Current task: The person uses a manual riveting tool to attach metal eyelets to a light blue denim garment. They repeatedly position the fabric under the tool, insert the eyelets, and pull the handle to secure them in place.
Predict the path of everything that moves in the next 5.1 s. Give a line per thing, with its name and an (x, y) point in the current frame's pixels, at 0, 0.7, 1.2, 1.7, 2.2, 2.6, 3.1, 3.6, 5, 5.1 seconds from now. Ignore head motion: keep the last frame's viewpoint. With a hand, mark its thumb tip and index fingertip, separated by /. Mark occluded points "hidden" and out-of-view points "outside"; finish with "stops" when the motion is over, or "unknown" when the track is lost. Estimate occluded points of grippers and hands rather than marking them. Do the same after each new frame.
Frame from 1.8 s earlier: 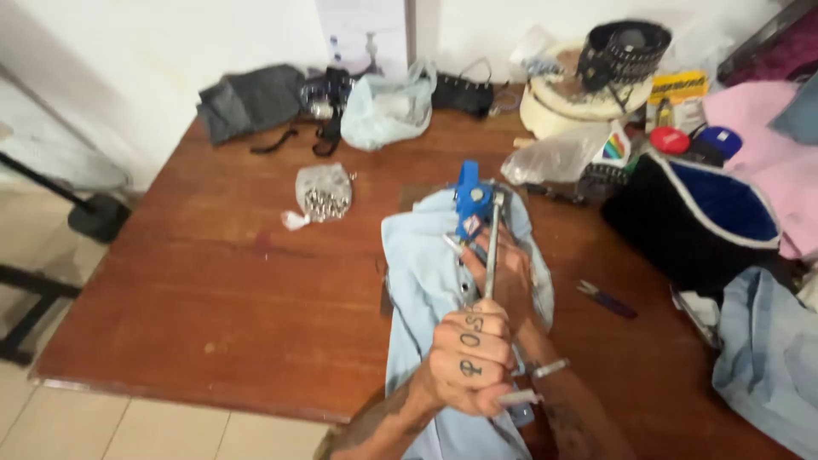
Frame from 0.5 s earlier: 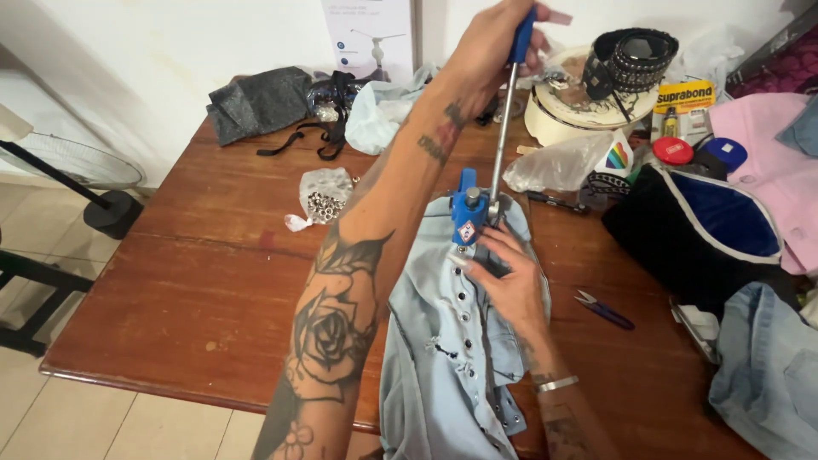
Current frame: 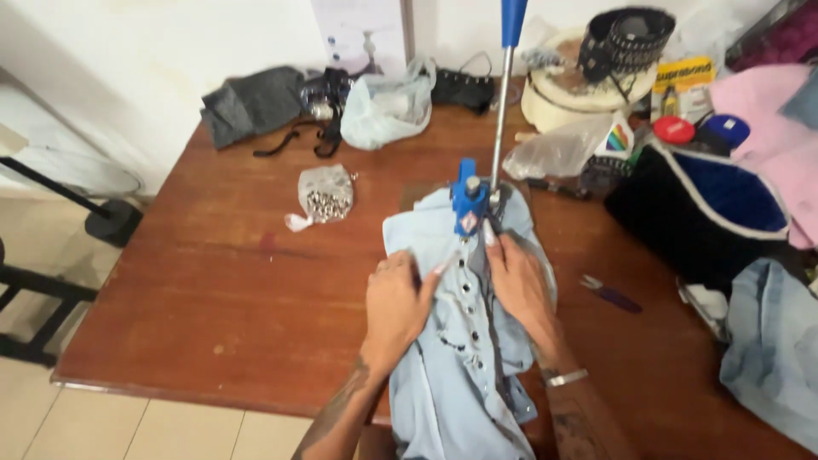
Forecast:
light blue denim garment: (460, 326) (463, 319) (463, 319) (462, 335) (457, 341) (456, 352) (466, 377) (462, 372) stops
left hand: (441, 269)/(416, 272) (417, 224)/(383, 194) (408, 264)/(379, 254) (431, 416)/(419, 426) (394, 449)/(396, 437) (398, 323)/(389, 282) (449, 359)/(441, 339) (377, 282)/(369, 280) (457, 252)/(449, 246) (461, 244)/(455, 241)
right hand: (493, 238)/(494, 253) (509, 192)/(532, 181) (503, 266)/(521, 264) (480, 420)/(486, 438) (517, 285)/(521, 281) (501, 285)/(497, 276) (524, 307)/(514, 304) (534, 208)/(543, 204) (506, 254)/(515, 240) (521, 248)/(528, 236)

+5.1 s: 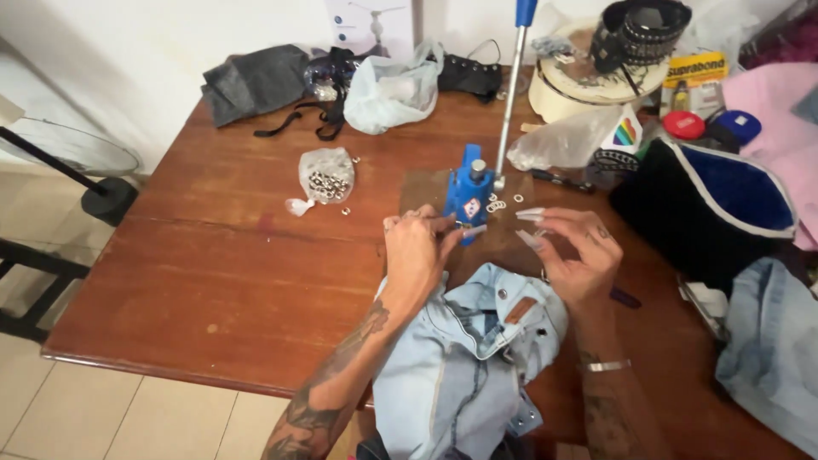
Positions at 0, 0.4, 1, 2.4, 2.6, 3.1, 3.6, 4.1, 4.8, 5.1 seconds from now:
light blue denim garment: (463, 360) (463, 360) (463, 360) (465, 312) (463, 316) (458, 316) (458, 327) stops
left hand: (466, 231)/(459, 228) (474, 233)/(460, 235) (451, 241)/(440, 213) (441, 175)/(433, 176) (442, 171)/(437, 171) (423, 229)/(410, 229) (435, 219)/(427, 216) (441, 233)/(424, 232) (427, 227)/(422, 233) (430, 188)/(426, 197)
right hand: (527, 235)/(535, 224) (513, 239)/(520, 228) (506, 269)/(509, 248) (509, 168)/(510, 168) (492, 160)/(500, 157) (479, 257)/(498, 256) (494, 236)/(489, 246) (490, 205)/(482, 210) (497, 198)/(487, 203) (503, 180)/(484, 181)

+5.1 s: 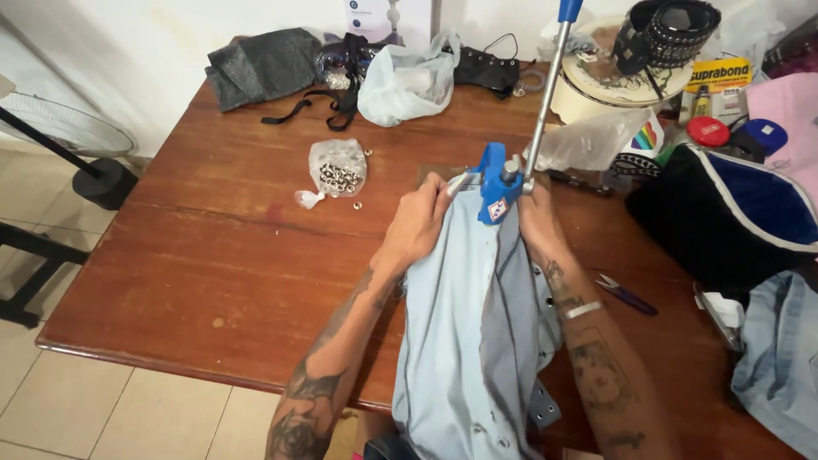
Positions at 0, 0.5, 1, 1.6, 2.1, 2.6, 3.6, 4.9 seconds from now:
light blue denim garment: (473, 326) (476, 328) (472, 315) (473, 316) (481, 323) (477, 316) (476, 307) (475, 314)
left hand: (450, 188)/(444, 197) (460, 177)/(449, 178) (450, 177)/(442, 177) (418, 203)/(400, 193) (433, 189)/(420, 196) (445, 169)/(426, 180) (451, 164)/(431, 174) (488, 239)/(487, 222)
right hand: (524, 183)/(503, 182) (512, 252)/(518, 258) (507, 257)/(501, 263) (516, 225)/(517, 228) (535, 190)/(532, 192) (506, 249)/(521, 247) (518, 215)/(518, 221) (512, 225)/(510, 229)

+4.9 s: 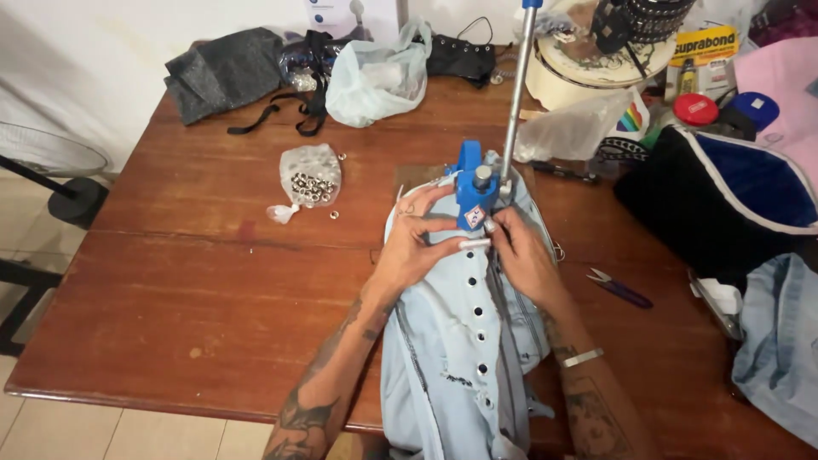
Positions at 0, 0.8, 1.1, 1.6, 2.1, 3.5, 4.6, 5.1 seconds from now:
light blue denim garment: (463, 322) (463, 326) (463, 324) (464, 321) (467, 317) (477, 313) (460, 322) (461, 323)
right hand: (494, 225)/(494, 228) (491, 246)/(482, 229) (492, 255)/(489, 241) (505, 253)/(496, 228) (507, 252)/(501, 229) (519, 184)/(550, 190) (475, 232)/(485, 229) (474, 236)/(475, 227)

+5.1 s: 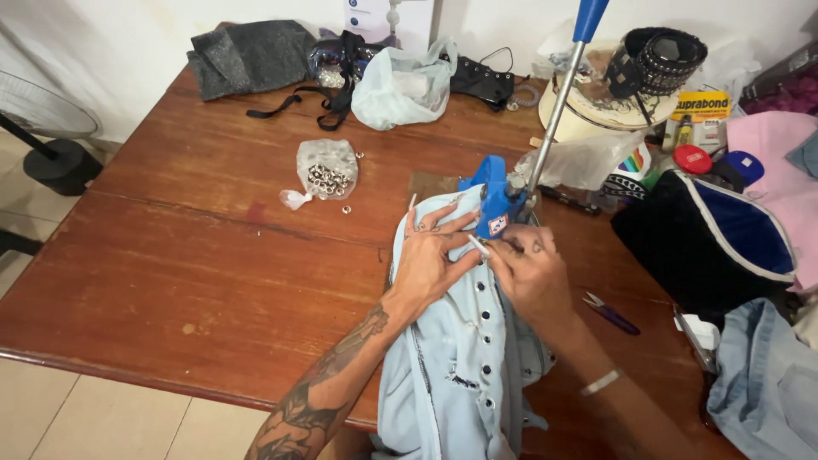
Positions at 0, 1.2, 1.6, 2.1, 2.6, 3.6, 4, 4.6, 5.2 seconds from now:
left hand: (482, 254)/(484, 235) (485, 254)/(484, 234) (486, 257)/(483, 234) (484, 256)/(484, 238) (482, 256)/(478, 236) (486, 258)/(482, 238) (485, 257)/(482, 237) (483, 260)/(484, 238) (467, 291)/(483, 236)
right hand: (488, 249)/(489, 241) (481, 269)/(503, 261) (481, 272)/(515, 253) (482, 263)/(487, 261) (539, 259)/(551, 244) (545, 278)/(549, 268) (518, 270)/(540, 255) (477, 253)/(501, 226) (478, 250)/(497, 227)

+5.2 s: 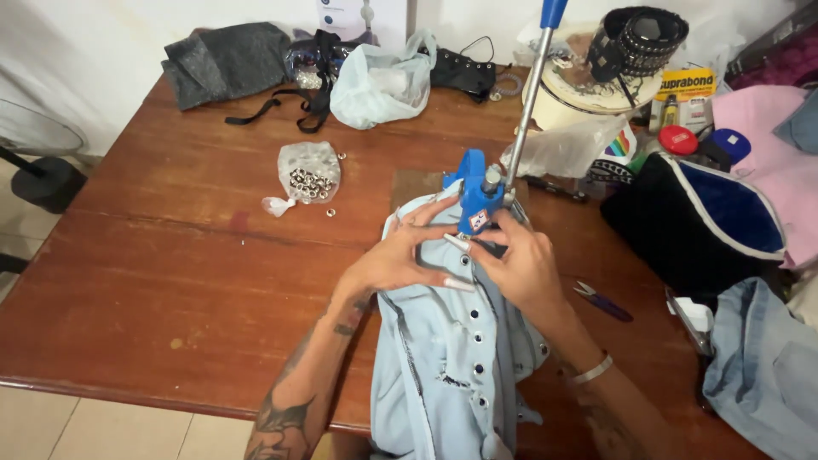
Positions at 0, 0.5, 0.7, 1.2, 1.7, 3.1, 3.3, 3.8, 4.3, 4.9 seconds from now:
light blue denim garment: (455, 330) (455, 330) (455, 331) (453, 345) (449, 357) (431, 335) (429, 333) stops
blue-handled press lever: (536, 82) (536, 82) (536, 81) (540, 230) (514, 282) (502, 284) stops
left hand: (451, 287)/(465, 230) (463, 94)/(472, 36) outside (623, 243)/(612, 274) (581, 352)/(564, 353) (542, 401)/(531, 382) (542, 410)/(533, 388) (537, 418)/(531, 395) (529, 424)/(527, 399) (529, 403)/(526, 395)
right hand: (462, 245)/(480, 219) (464, 242)/(487, 227) (465, 242)/(492, 211) (465, 244)/(504, 205) (468, 249)/(497, 218) (468, 239)/(471, 239) (466, 235)/(466, 239) (454, 245)/(465, 240) (455, 245)/(462, 241) (459, 247)/(488, 265)

